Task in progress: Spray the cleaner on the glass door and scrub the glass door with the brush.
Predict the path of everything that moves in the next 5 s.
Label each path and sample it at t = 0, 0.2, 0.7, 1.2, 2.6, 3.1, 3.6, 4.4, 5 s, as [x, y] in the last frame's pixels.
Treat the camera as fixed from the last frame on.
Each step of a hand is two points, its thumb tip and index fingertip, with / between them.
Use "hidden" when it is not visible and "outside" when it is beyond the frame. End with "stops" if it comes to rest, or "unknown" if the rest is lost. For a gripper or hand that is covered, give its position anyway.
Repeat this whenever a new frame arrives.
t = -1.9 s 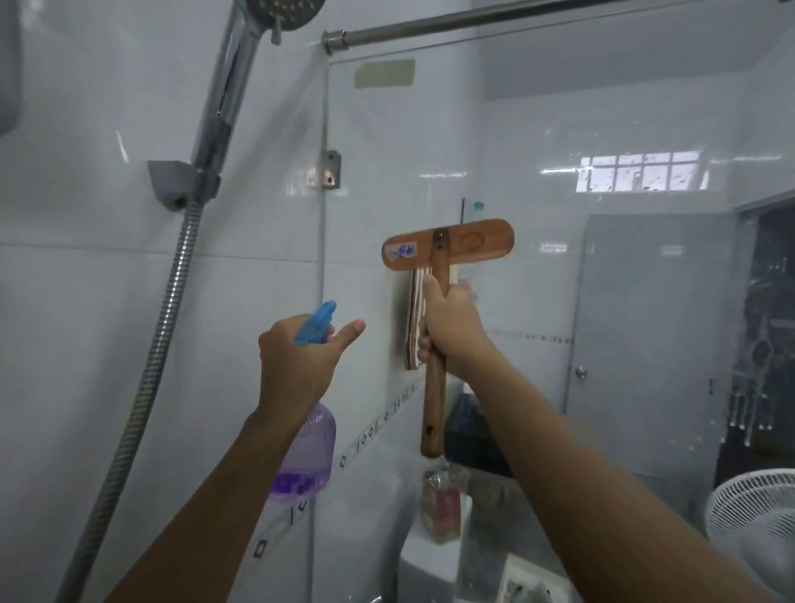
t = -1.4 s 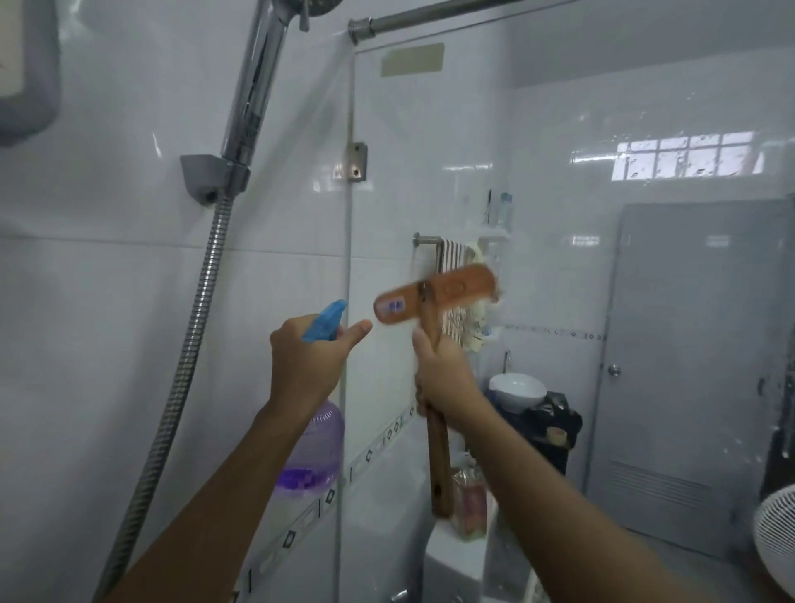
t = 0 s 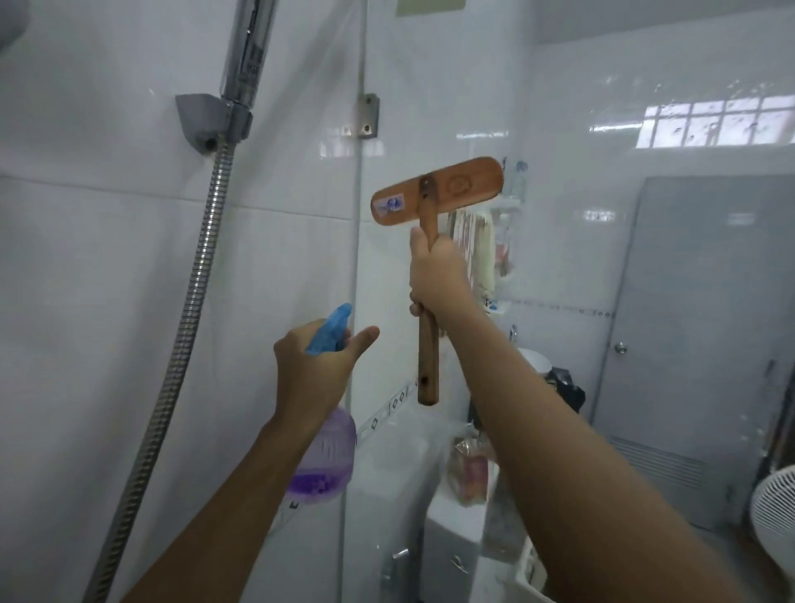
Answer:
wooden scrub brush: [429, 220] [441, 320] [537, 238] [575, 318] outside outside outside outside outside
purple spray bottle with blue nozzle: [325, 425] [329, 433] [372, 457] [410, 527] outside outside outside outside outside
left hand: [373, 325]/[353, 340] [376, 334]/[356, 348] [421, 363]/[401, 375] [460, 442]/[440, 439] [680, 511]/[654, 510] [668, 535]/[652, 534] [716, 557]/[704, 550] [721, 536]/[719, 539] [712, 536]/[699, 545]
right hand: [418, 226]/[412, 251] [428, 336]/[421, 352] [532, 248]/[513, 282] [568, 324]/[549, 359] [793, 511]/[753, 537] outside/[788, 489] outside outside/[784, 571] outside

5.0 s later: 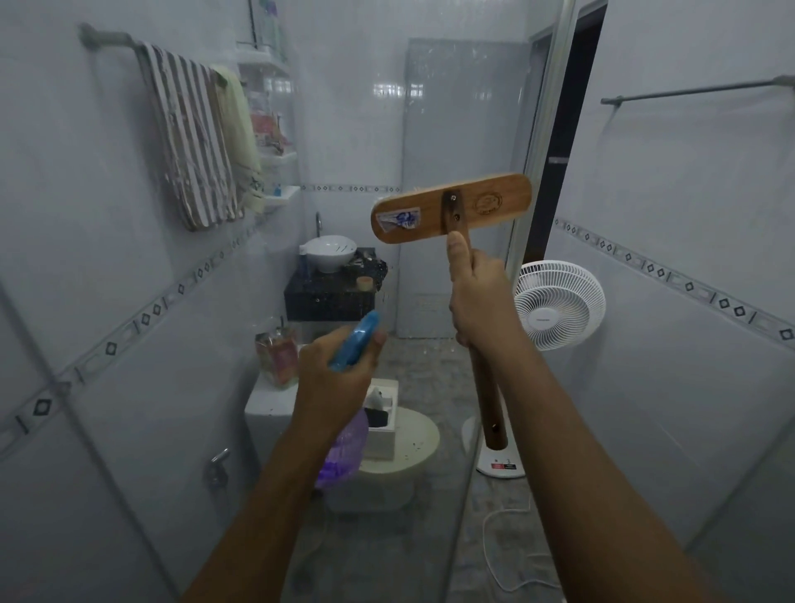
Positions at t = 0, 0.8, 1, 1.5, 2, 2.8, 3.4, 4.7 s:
wooden scrub brush: [456, 234] [431, 348] [445, 260] [462, 251] [430, 269] [383, 187] [315, 291] [208, 190]
purple spray bottle with blue nozzle: [348, 420] [301, 446] [305, 444] [324, 417] [306, 410] [229, 401] [211, 404] [110, 377]
left hand: [380, 336]/[375, 346] [335, 351]/[324, 358] [340, 347]/[329, 355] [358, 325]/[348, 331] [339, 318]/[329, 321] [269, 299]/[255, 308] [238, 296]/[226, 307] [139, 258]/[123, 267]
right hand: [453, 233]/[448, 276] [427, 351]/[420, 385] [440, 264]/[437, 302] [458, 252]/[455, 294] [421, 271]/[422, 310] [375, 182]/[380, 232] [302, 297]/[308, 328] [197, 198]/[205, 240]

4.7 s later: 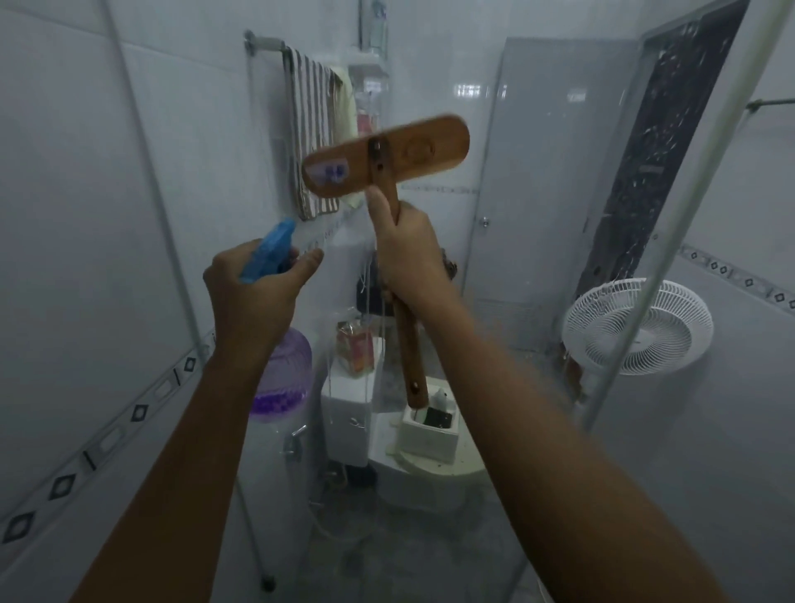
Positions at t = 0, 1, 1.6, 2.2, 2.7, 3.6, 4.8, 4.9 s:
wooden scrub brush: [384, 184] [276, 101] [219, 173] [257, 203] [381, 225] [430, 349] outside outside
purple spray bottle with blue nozzle: [282, 346] [157, 359] [138, 372] [156, 376] [223, 385] [310, 396] [392, 247] [392, 240]
left hand: [317, 242]/[297, 249] [201, 235]/[176, 254] [167, 249]/[148, 259] [189, 257]/[169, 265] [263, 279]/[247, 290] [369, 298]/[344, 308] [485, 103]/[437, 140] [484, 103]/[437, 140]
right hand: [374, 190]/[372, 230] [262, 97]/[264, 145] [201, 173]/[199, 204] [239, 207]/[238, 238] [372, 225]/[354, 262] [423, 353]/[408, 384] outside/[577, 46] outside/[575, 54]

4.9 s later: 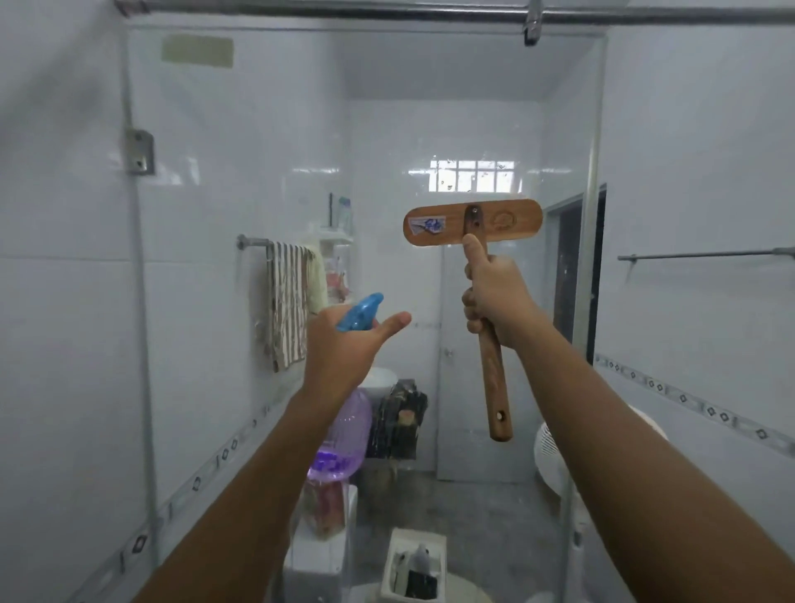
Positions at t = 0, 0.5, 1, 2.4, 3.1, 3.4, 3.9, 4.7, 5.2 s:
wooden scrub brush: [475, 245] [460, 233] [434, 341] [555, 228] [539, 361] [540, 359] [546, 370] [525, 357] [479, 489]
purple spray bottle with blue nozzle: [345, 408] [334, 391] [322, 421] [440, 381] [435, 437] [442, 463] [440, 498] [396, 571] [389, 549]
left hand: [406, 309]/[377, 330] [400, 288]/[370, 307] [380, 318]/[352, 338] [507, 302]/[479, 313] [486, 343]/[463, 355] [487, 371]/[468, 385] [478, 410]/[465, 419] [456, 476]/[437, 487] [436, 456]/[418, 459]
right hand: [470, 236]/[463, 274] [453, 220]/[447, 259] [424, 336]/[421, 373] [548, 216]/[543, 258] [534, 356]/[533, 398] [534, 354]/[532, 399] [542, 363]/[546, 411] [517, 347]/[518, 392] [471, 489]/[468, 536]

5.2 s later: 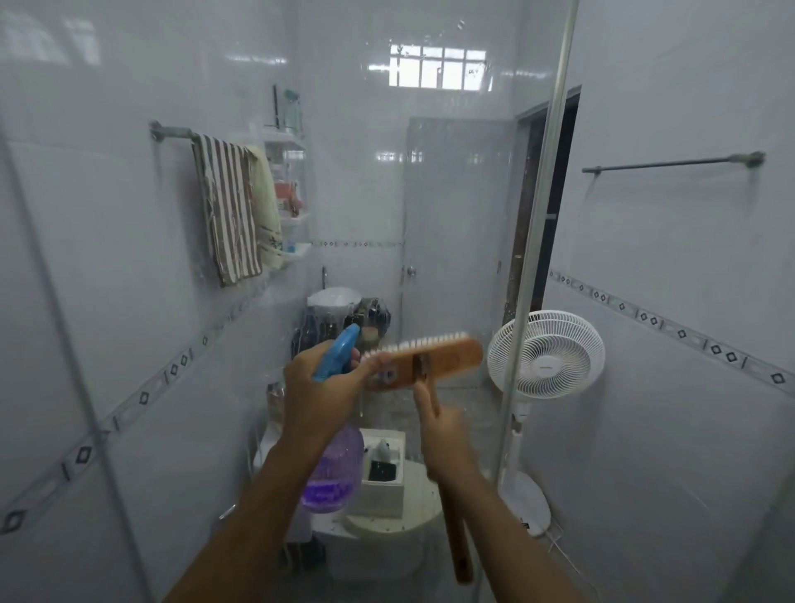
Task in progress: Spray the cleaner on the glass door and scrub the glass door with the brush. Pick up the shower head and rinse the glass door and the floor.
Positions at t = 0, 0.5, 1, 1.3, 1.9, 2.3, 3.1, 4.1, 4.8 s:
wooden scrub brush: [426, 385] [433, 303] [368, 316] [319, 470] outside outside outside hidden hidden
purple spray bottle with blue nozzle: [334, 441] [323, 431] [282, 474] [247, 548] outside outside outside hidden hidden
left hand: [381, 356]/[364, 360] [364, 338]/[347, 345] [304, 381]/[293, 397] [231, 459]/[234, 477] outside outside outside outside outside
right hand: [417, 386]/[413, 426] [425, 302]/[423, 345] [358, 315]/[346, 350] [308, 476]/[305, 516] outside outside outside outside outside

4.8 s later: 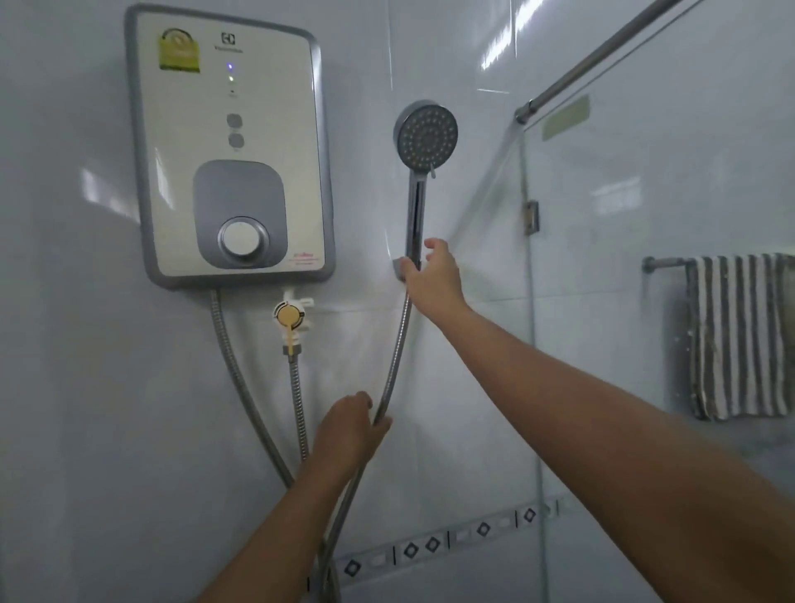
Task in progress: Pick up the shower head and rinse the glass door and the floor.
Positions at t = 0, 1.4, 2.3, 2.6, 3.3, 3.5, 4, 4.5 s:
chrome handheld shower head: [421, 172] [407, 547] outside outside outside outside outside hidden
metal shower hose: [374, 425] outside outside outside [404, 592] [494, 587] outside outside
left hand: [392, 415]/[371, 411] outside outside outside [432, 544]/outside [526, 538]/outside outside outside
right hand: [403, 255]/[425, 241] [417, 592]/outside outside outside outside outside outside unknown

